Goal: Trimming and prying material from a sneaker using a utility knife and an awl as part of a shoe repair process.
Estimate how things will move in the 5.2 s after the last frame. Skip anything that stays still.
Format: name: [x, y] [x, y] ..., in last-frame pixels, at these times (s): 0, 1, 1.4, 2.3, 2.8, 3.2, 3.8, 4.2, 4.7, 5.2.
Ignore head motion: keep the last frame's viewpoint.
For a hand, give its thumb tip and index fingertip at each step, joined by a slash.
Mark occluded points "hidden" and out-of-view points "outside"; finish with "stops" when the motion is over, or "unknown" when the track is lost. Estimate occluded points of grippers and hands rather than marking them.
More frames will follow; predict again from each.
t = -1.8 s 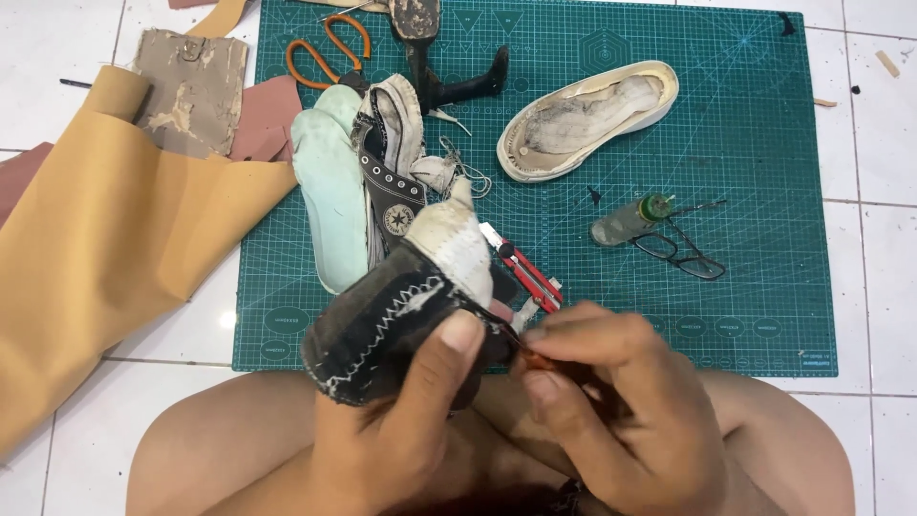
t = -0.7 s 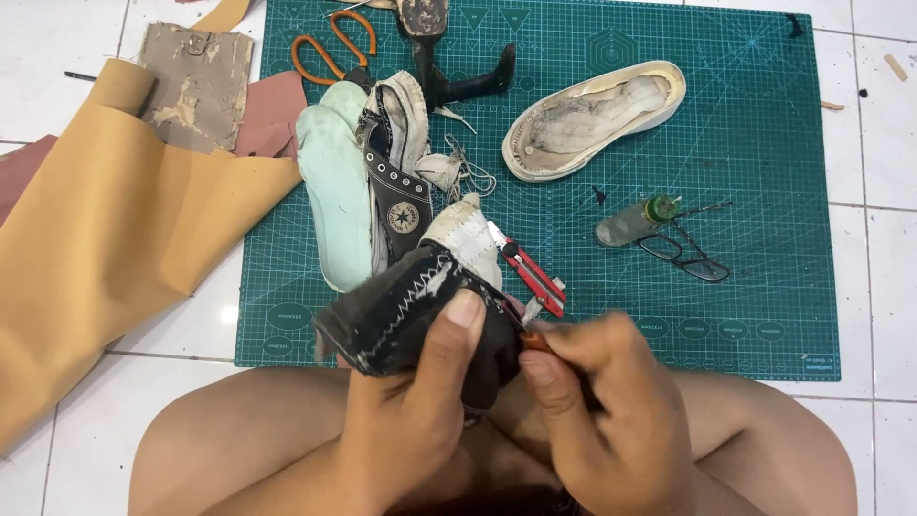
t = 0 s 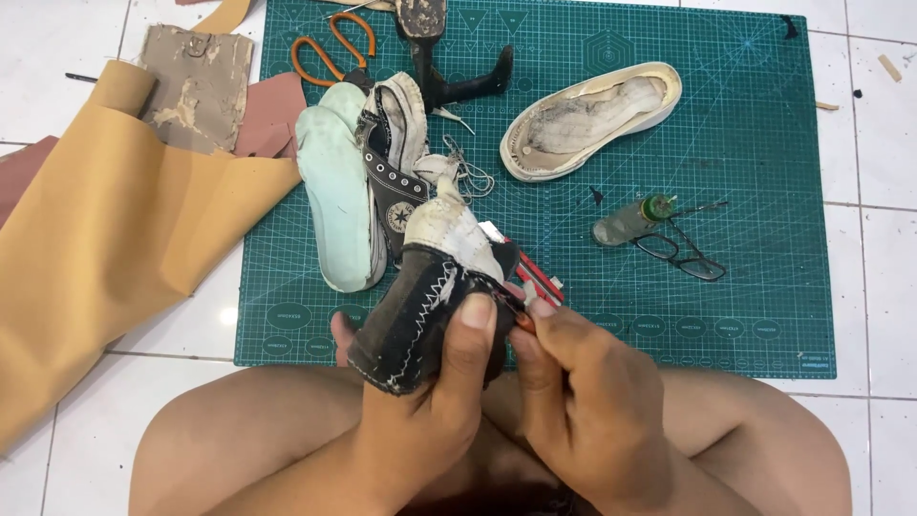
black and white canvas sneaker upper: [433, 294] [419, 289] [453, 307] [459, 300] [453, 301] [405, 290] [416, 298] [415, 295] [413, 297] [438, 307]
orange-handled seam ripper awl: [524, 321] [639, 326] [579, 351] [585, 329] [593, 323] [573, 330] [544, 340] [526, 346] [526, 360] [537, 352]
left hand: [481, 330]/[467, 285] [447, 307]/[478, 275] [513, 348]/[525, 305] [521, 333]/[529, 291] [494, 323]/[514, 263] [452, 309]/[460, 240] [457, 325]/[458, 265] [441, 310]/[483, 290] [450, 309]/[475, 292] [483, 328]/[490, 288]
right hand: [529, 351]/[546, 324] [593, 354]/[586, 300] [549, 340]/[553, 320] [546, 326]/[550, 315] [582, 341]/[581, 295] [552, 353]/[529, 320] [544, 355]/[538, 316] [550, 359]/[522, 338] [536, 371]/[533, 339] [551, 367]/[550, 335]

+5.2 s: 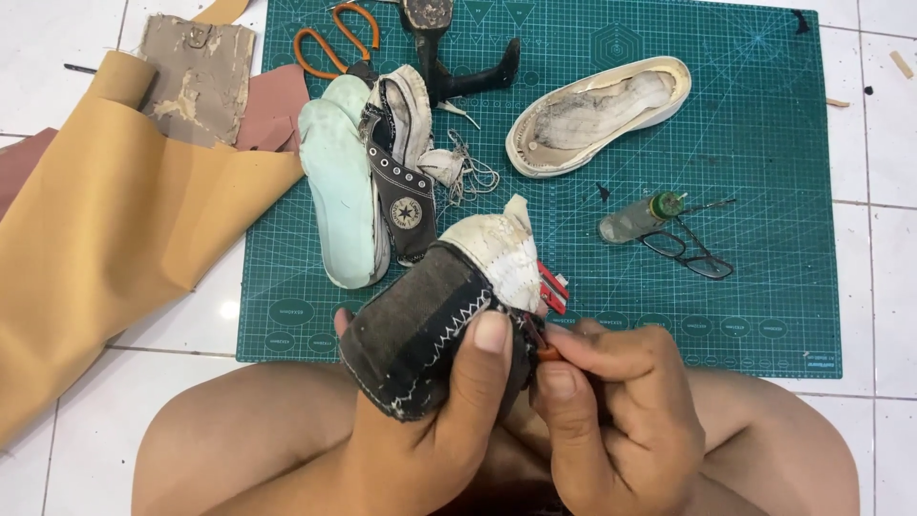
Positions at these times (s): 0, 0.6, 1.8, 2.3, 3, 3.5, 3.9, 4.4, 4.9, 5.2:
black and white canvas sneaker upper: [447, 308] [530, 323] [479, 297] [387, 274] [400, 288] [423, 275] [503, 312] [466, 299] [456, 289] [460, 286]
orange-handled seam ripper awl: [547, 354] [793, 270] [595, 315] [548, 360] [537, 349] [536, 339] [558, 333] [586, 325] [568, 310] [581, 297]
left hand: [493, 330]/[500, 289] [554, 326]/[584, 282] [514, 329]/[533, 269] [448, 295]/[454, 224] [473, 318]/[471, 228] [468, 306]/[503, 261] [525, 341]/[534, 274] [541, 343]/[543, 267] [492, 309]/[499, 285] [499, 311]/[525, 276]
right hand: [562, 369]/[560, 336] [742, 301]/[769, 272] [568, 320]/[598, 348] [551, 381]/[533, 320] [536, 369]/[518, 314] [543, 361]/[533, 359] [642, 341]/[659, 318] [546, 334]/[568, 331] [549, 302]/[565, 304] [548, 302]/[570, 318]

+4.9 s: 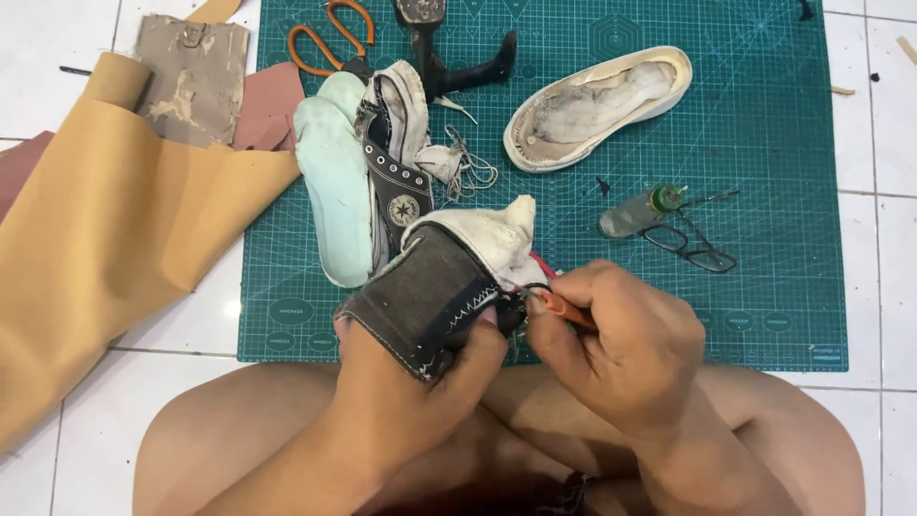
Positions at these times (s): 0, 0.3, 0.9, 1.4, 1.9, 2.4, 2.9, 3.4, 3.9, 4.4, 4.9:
black and white canvas sneaker upper: [447, 287] [450, 284] [353, 281] [373, 291] [406, 272] [522, 265] [502, 310] [489, 335] [493, 318] [497, 315] [503, 307]
orange-handled seam ripper awl: [562, 307] [574, 293] [500, 320] [513, 320] [587, 320] [639, 240] [591, 295] [578, 294] [559, 327] [558, 327] [538, 315]
left hand: [483, 307]/[490, 283] [490, 310]/[517, 273] [421, 289]/[394, 224] [457, 311]/[427, 242] [473, 314]/[427, 200] [469, 408]/[447, 386] [483, 319]/[526, 299] [485, 323]/[497, 363] [457, 291]/[471, 336] [466, 296]/[478, 345] [488, 318]/[500, 348]
right hand: [543, 299]/[559, 300] [541, 299]/[563, 314] [521, 346]/[504, 302] [524, 344]/[510, 302] [535, 331]/[559, 279] [609, 255]/[617, 278] [569, 309]/[573, 326] [548, 306]/[556, 324] [595, 359]/[571, 319] [596, 368]/[575, 330] [595, 362]/[567, 325]

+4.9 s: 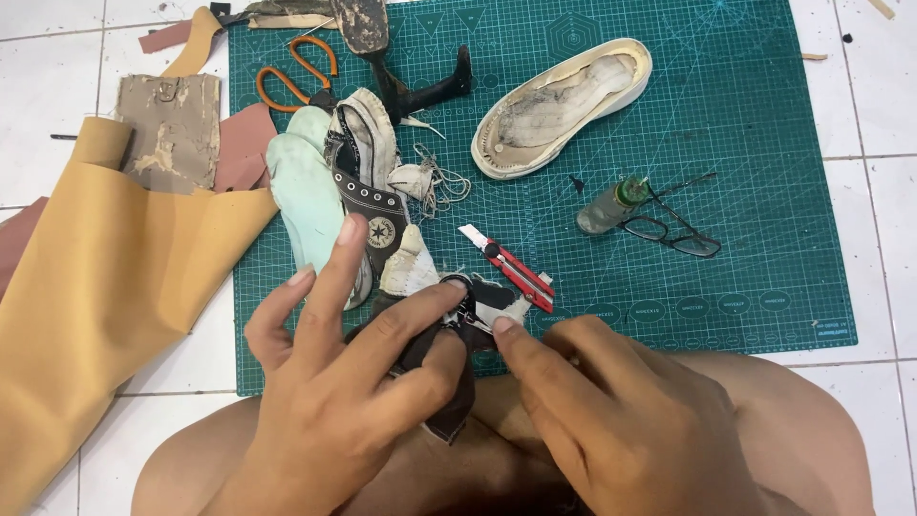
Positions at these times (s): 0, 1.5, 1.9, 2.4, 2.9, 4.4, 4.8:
black and white canvas sneaker upper: [440, 327] [464, 339] [463, 357] [448, 327] [432, 324] [465, 328] [447, 328]
orange-handled seam ripper awl: [487, 328] [523, 282] [510, 291] [511, 281] hidden [525, 288] [512, 282]
left hand: [422, 339]/[442, 367] [460, 323]/[473, 341] [442, 381]/[440, 366] [438, 318]/[447, 331] [394, 303]/[424, 315] [454, 336]/[465, 343] [429, 328]/[435, 329]
right hand: [549, 370]/[515, 336] [488, 290]/[514, 276] [474, 292]/[498, 269] [501, 292]/[501, 258] [538, 343]/[508, 322] [501, 295]/[512, 294] [523, 309]/[507, 267]

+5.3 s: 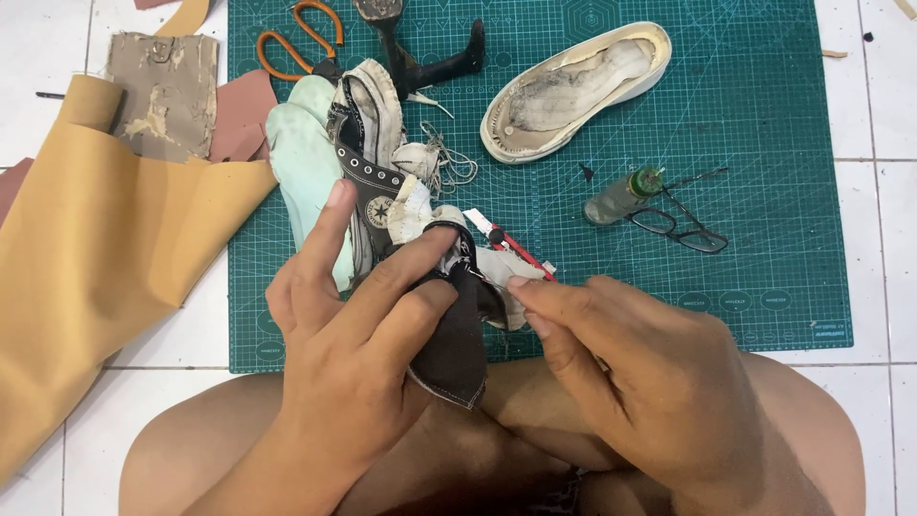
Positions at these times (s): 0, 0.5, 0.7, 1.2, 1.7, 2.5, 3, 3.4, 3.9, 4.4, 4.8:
black and white canvas sneaker upper: [451, 298] [468, 290] [466, 288] [459, 311] [457, 313] [461, 305] [436, 318] [443, 311] [447, 312] [453, 316] [486, 326]
orange-handled seam ripper awl: [504, 291] [510, 288] [503, 286] [521, 300] [508, 293] [496, 291] [495, 301] [488, 286] [473, 278] [472, 275] [521, 234]
left hand: [419, 303]/[443, 303] [449, 311]/[466, 316] [432, 311]/[462, 312] [447, 310]/[449, 297] [441, 306]/[450, 301] [446, 308]/[450, 303] [435, 319]/[434, 293] [441, 314]/[437, 288] [447, 313]/[436, 289] [442, 316]/[441, 296] [462, 334]/[481, 319]
right hand: [546, 325]/[519, 294] [548, 339]/[527, 297] [541, 327]/[520, 291] [548, 322]/[515, 287] [548, 330]/[518, 296] [519, 314]/[498, 284] [509, 295]/[496, 298] [500, 300]/[495, 294] [496, 301]/[490, 282] [490, 291]/[484, 274] [535, 234]/[534, 253]

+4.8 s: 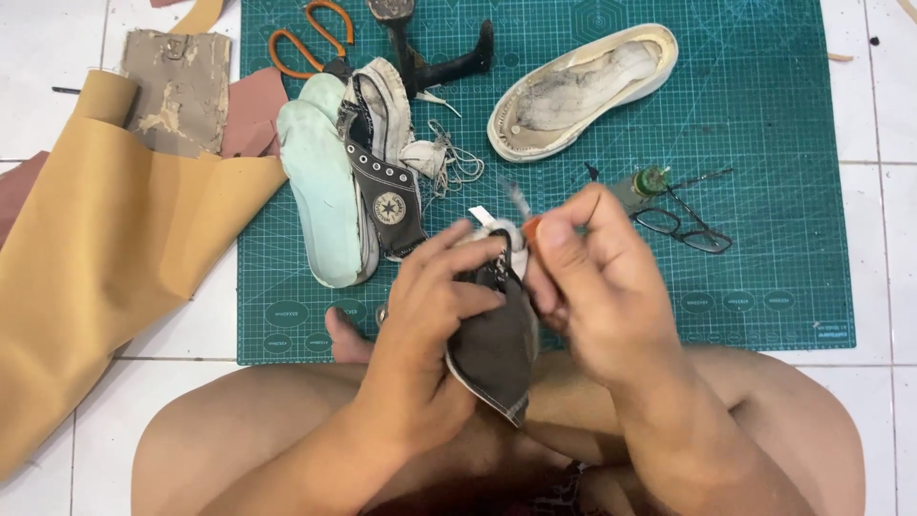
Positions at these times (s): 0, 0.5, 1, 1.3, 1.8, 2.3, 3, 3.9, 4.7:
black and white canvas sneaker upper: [497, 318] [489, 294] [486, 320] [448, 291] [424, 281] [432, 252] [503, 322] [496, 314] [466, 289]
orange-handled seam ripper awl: [532, 228] [555, 251] [549, 260] [580, 187] [550, 194] stops
red utility knife: [483, 216] [483, 216] [483, 216] [483, 216] [507, 239] [548, 200] [564, 238] [570, 246] [539, 246]
left hand: [474, 326]/[492, 311] [452, 313]/[494, 314] [448, 309]/[452, 329] [405, 271]/[429, 263] [390, 308]/[388, 236] [406, 234]/[416, 222] [458, 315]/[480, 307] [487, 289]/[483, 280] [461, 281]/[460, 265]
right hand: [546, 228]/[543, 248] [525, 256]/[543, 240] [513, 270]/[529, 246] [563, 189]/[565, 190] [503, 252]/[515, 224] [549, 214]/[553, 189] [527, 290]/[531, 261] [529, 304]/[531, 274] [543, 304]/[534, 237]

